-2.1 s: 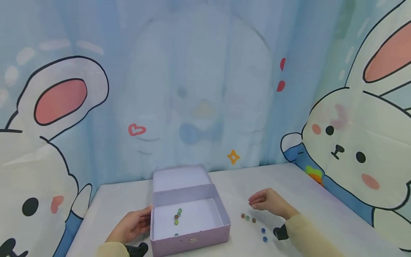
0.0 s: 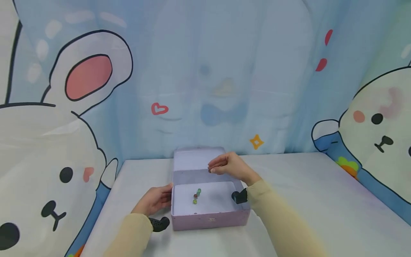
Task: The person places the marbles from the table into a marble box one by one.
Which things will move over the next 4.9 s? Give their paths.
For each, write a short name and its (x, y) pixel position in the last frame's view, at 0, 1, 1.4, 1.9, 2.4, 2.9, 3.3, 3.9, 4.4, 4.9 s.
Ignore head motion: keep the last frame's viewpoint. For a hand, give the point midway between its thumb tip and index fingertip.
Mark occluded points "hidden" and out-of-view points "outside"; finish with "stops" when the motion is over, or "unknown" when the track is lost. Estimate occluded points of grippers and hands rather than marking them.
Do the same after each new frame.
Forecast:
dark brown marble: (209, 171) (186, 194) (196, 213) stops
pale green marble: hidden (268, 205) (268, 205) (268, 205) (268, 205) (268, 205) (268, 205) (283, 196) (242, 177) (197, 188)
right hand: (222, 168) (198, 192) (200, 189) (244, 166) (275, 185) (280, 199) (277, 202) (291, 195) (253, 174) (207, 184)

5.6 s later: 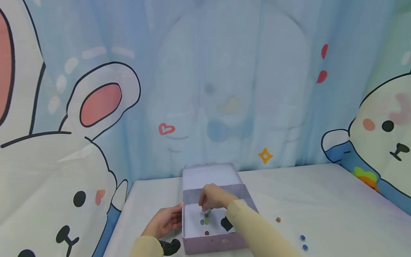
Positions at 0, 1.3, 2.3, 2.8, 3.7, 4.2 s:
reddish brown marble: (278, 219) (278, 219) (279, 212) (282, 199) (197, 210) (195, 212)
right hand: (213, 206) (287, 206) (290, 210) (291, 196) (209, 206) (204, 205)

